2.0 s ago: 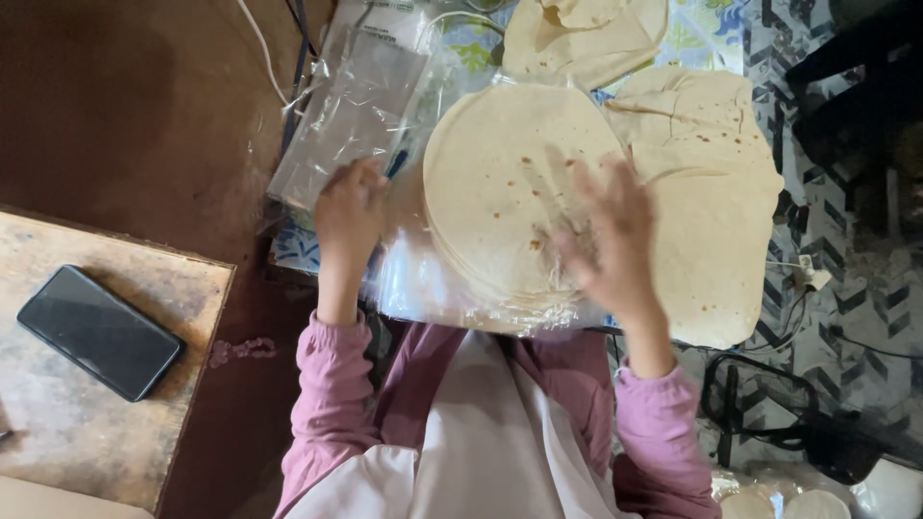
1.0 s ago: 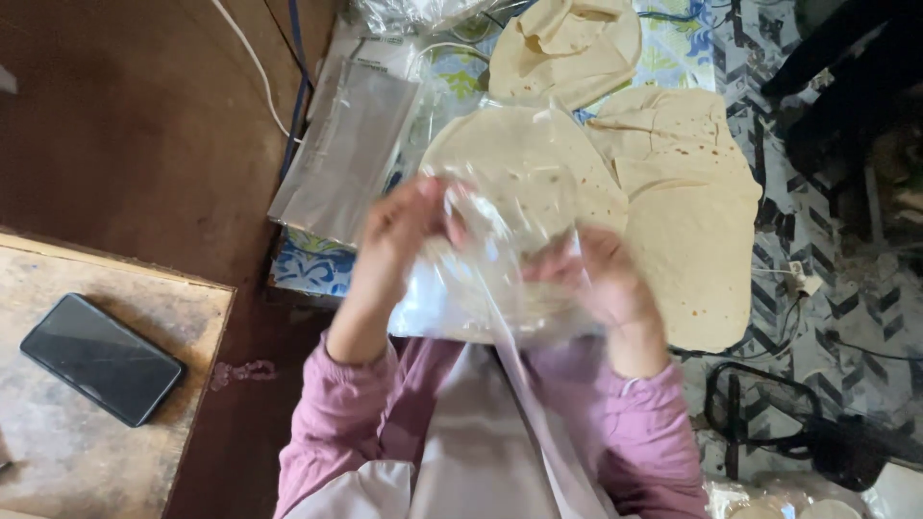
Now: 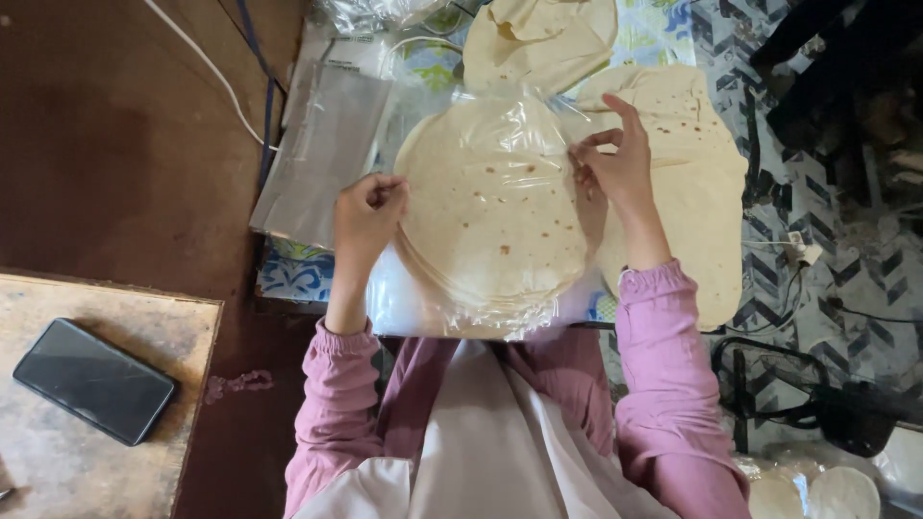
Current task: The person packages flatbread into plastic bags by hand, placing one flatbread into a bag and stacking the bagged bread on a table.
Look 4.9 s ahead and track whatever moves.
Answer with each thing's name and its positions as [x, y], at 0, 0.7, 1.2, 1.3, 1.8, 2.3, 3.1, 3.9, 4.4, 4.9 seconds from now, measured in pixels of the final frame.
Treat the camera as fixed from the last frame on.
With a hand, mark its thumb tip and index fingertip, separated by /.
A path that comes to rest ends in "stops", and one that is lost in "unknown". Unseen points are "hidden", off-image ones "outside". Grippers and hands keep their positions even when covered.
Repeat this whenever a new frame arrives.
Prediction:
clear plastic sheet: [493, 206] [494, 211] [498, 207] [512, 200] stops
plain round flatbread: [681, 242] [681, 242] [681, 242] [681, 242] [672, 241] [662, 238] [665, 237] [669, 234] [675, 237] [671, 242]
left hand: [404, 189]/[406, 189] [403, 201]/[389, 199] [388, 210]/[384, 205] [377, 221]/[377, 217] [351, 259]/[355, 250] [354, 260]/[356, 252] [364, 263]/[360, 253] [365, 266]/[360, 254] [347, 282]/[341, 268] [352, 279]/[341, 268]
right hand: [576, 149]/[607, 97] [590, 180]/[607, 137] [629, 199]/[633, 175] [677, 210]/[689, 192] [747, 242]/[747, 245] [731, 241]/[732, 242] [730, 238]/[739, 242] [713, 225]/[734, 202] [755, 214]/[761, 200] [738, 220]/[741, 216]

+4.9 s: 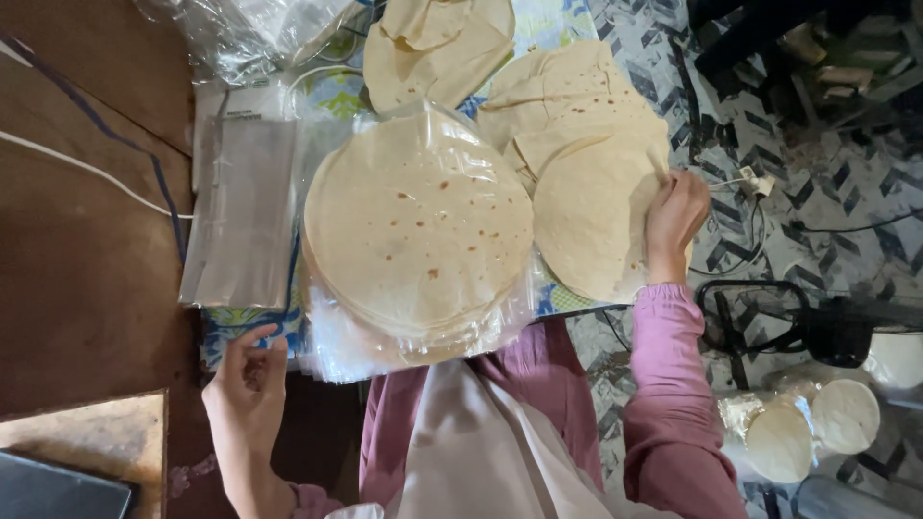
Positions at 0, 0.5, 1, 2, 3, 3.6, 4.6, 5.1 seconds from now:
plain round flatbread: [601, 221] [604, 217] [608, 219] [604, 215] [594, 204] [578, 205] [468, 385] [599, 427]
left hand: [279, 342]/[267, 332] [296, 345]/[279, 331] [296, 357]/[278, 341] [307, 346]/[287, 329] [625, 249]/[633, 218] [615, 213]/[623, 196] [619, 430]/[620, 411] [527, 441]/[509, 411]
right hand: [668, 178]/[669, 174] [672, 172]/[680, 171] [663, 177]/[668, 171] [653, 158]/[658, 159] [639, 167]/[636, 148] [641, 161]/[605, 156] [658, 489]/[617, 402] [680, 390]/[676, 363]

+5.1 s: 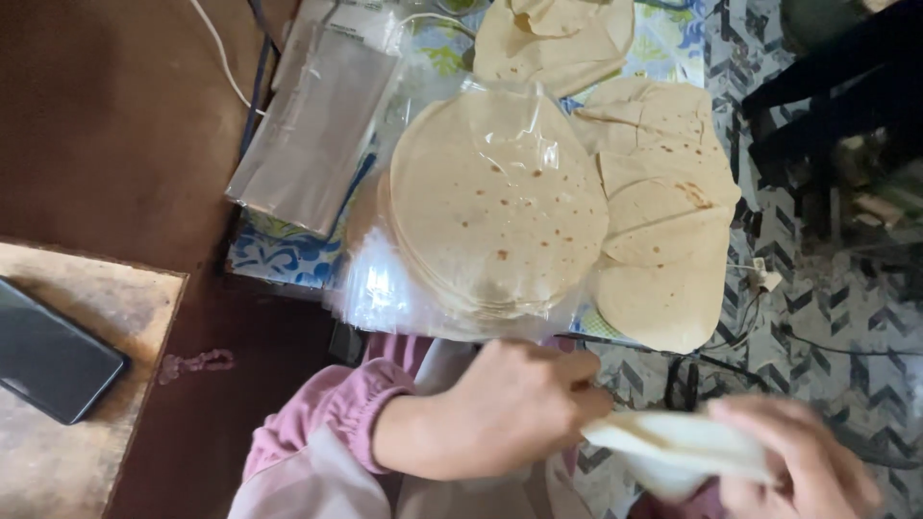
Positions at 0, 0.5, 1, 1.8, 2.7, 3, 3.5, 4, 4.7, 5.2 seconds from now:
plain round flatbread: [678, 447] [654, 67] [484, 172] [500, 197] [489, 210] stops
clear plastic sheet: hidden hidden hidden [323, 114] [323, 118] [320, 116] [300, 115] [318, 103] [492, 202] [502, 209]
right hand: [725, 442]/[735, 417] [849, 129]/[804, 88] [596, 249]/[561, 204] [531, 277]/[537, 215] [529, 277]/[535, 217] [527, 280]/[535, 216] [321, 124]/[360, 122] [344, 14]/[354, 41] [608, 190]/[606, 164] [602, 230]/[654, 166]

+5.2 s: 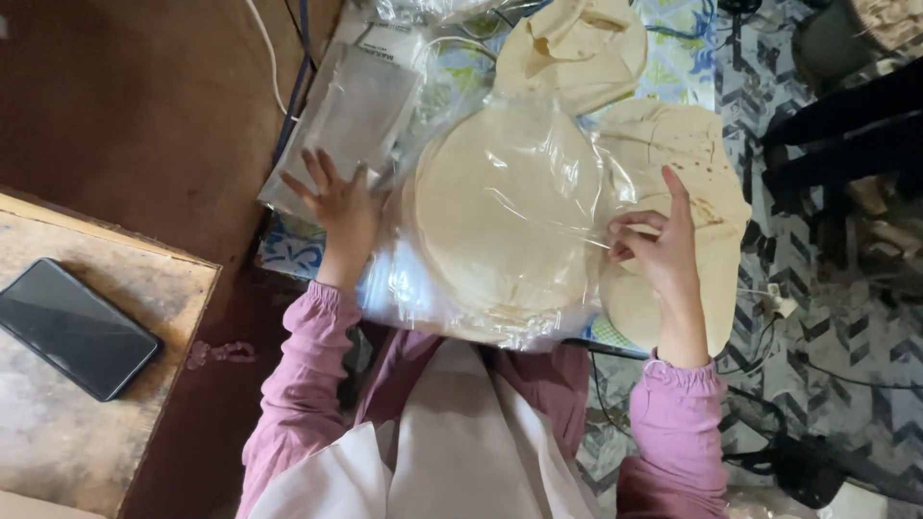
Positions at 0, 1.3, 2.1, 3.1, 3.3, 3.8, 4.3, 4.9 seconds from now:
clear plastic sheet: [519, 213] [490, 203] [497, 192] [506, 205] [519, 217] [513, 217] [506, 214] [504, 159]
pack of clear plastic sheets: [346, 127] [346, 127] [346, 127] [345, 92] [354, 131] [343, 134] stops
left hand: [388, 185]/[366, 163] [414, 246]/[398, 239] [447, 280]/[439, 257] [320, 144]/[305, 128] [380, 157]/[380, 142] [430, 136]/[419, 137] [431, 129]/[421, 132] [503, 206]/[481, 147]
right hand: [615, 233]/[664, 173] [606, 259]/[612, 225] [607, 262]/[616, 213] [614, 241]/[623, 216] [630, 217]/[630, 193] [613, 197]/[617, 164] [600, 186]/[605, 136] [546, 198]/[564, 152]

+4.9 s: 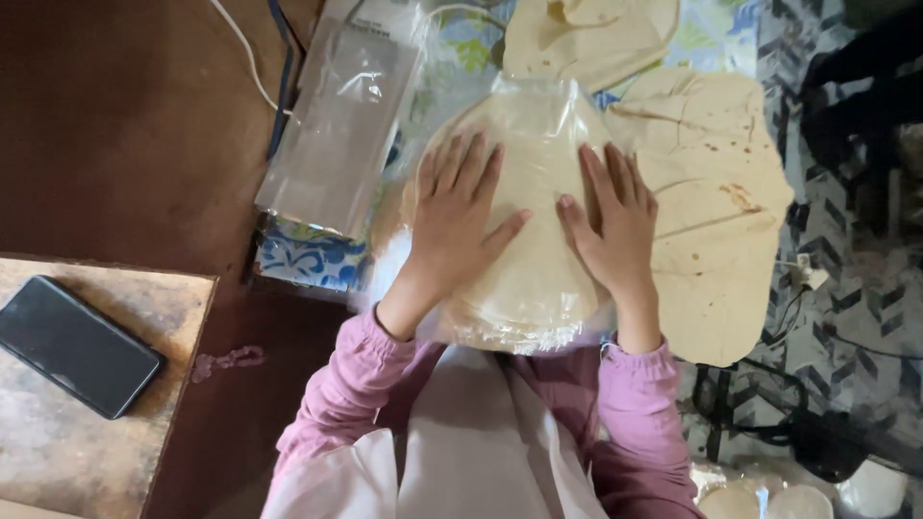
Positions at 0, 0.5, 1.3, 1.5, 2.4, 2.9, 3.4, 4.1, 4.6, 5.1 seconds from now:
plain round flatbread: [522, 205] [522, 205] [535, 197] [544, 206] [709, 249] [709, 249] [709, 249] [709, 249] hidden hidden
clear plastic sheet: [522, 208] [519, 69] [617, 138] [608, 210] [696, 252] [696, 252] [696, 252] [696, 252] hidden hidden
brown-speckled round flatbread: [707, 271] [707, 271] [707, 271] [707, 271] [703, 279] [756, 280] [671, 470] outside [523, 221] [539, 225]
stack of flatbreads layered with plastic: [513, 222] [513, 222] [519, 218] [519, 219] [517, 262] stops
left hand: [519, 214]/[494, 149] [504, 236]/[469, 153] [414, 193]/[411, 157] [404, 201]/[408, 173] [414, 287]/[415, 276] [492, 357]/[497, 353] [427, 408]/[480, 327] [566, 426]/[596, 447] [453, 161]/[472, 148] [464, 230]/[421, 153]
right hand: [565, 202]/[586, 150] [555, 210]/[585, 155] [607, 261]/[609, 228] [623, 252]/[595, 227] [687, 254]/[694, 260] [768, 275]/[749, 246] [683, 320]/[616, 273] [685, 451]/[782, 343] [624, 189]/[632, 173] [624, 241]/[676, 181]

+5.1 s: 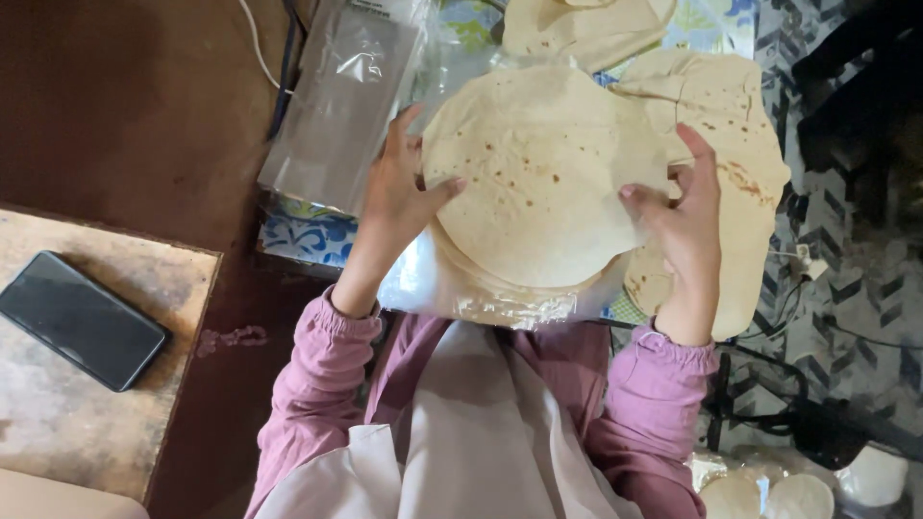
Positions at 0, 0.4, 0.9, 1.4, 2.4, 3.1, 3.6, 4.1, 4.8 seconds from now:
brown-speckled round flatbread: [537, 176] [521, 179] [524, 190] stops
clear plastic sheet: [343, 104] [337, 98] [323, 112] [530, 178] [536, 166] [544, 163] [556, 164] [518, 191] [525, 197]
left hand: [462, 184]/[419, 106] [366, 137]/[346, 114] [339, 144]/[339, 149] [376, 154]/[396, 166] [443, 193]/[453, 92] [480, 136]/[503, 91] [457, 113]/[468, 94] [434, 191]/[397, 125] [423, 199]/[389, 143]
right hand: [621, 194]/[672, 132] [601, 213]/[619, 161] [576, 229]/[588, 176] [647, 206]/[633, 210] [645, 150]/[617, 113] [652, 185]/[625, 131] [677, 194]/[685, 150] [613, 263]/[631, 201] [655, 256]/[666, 238]

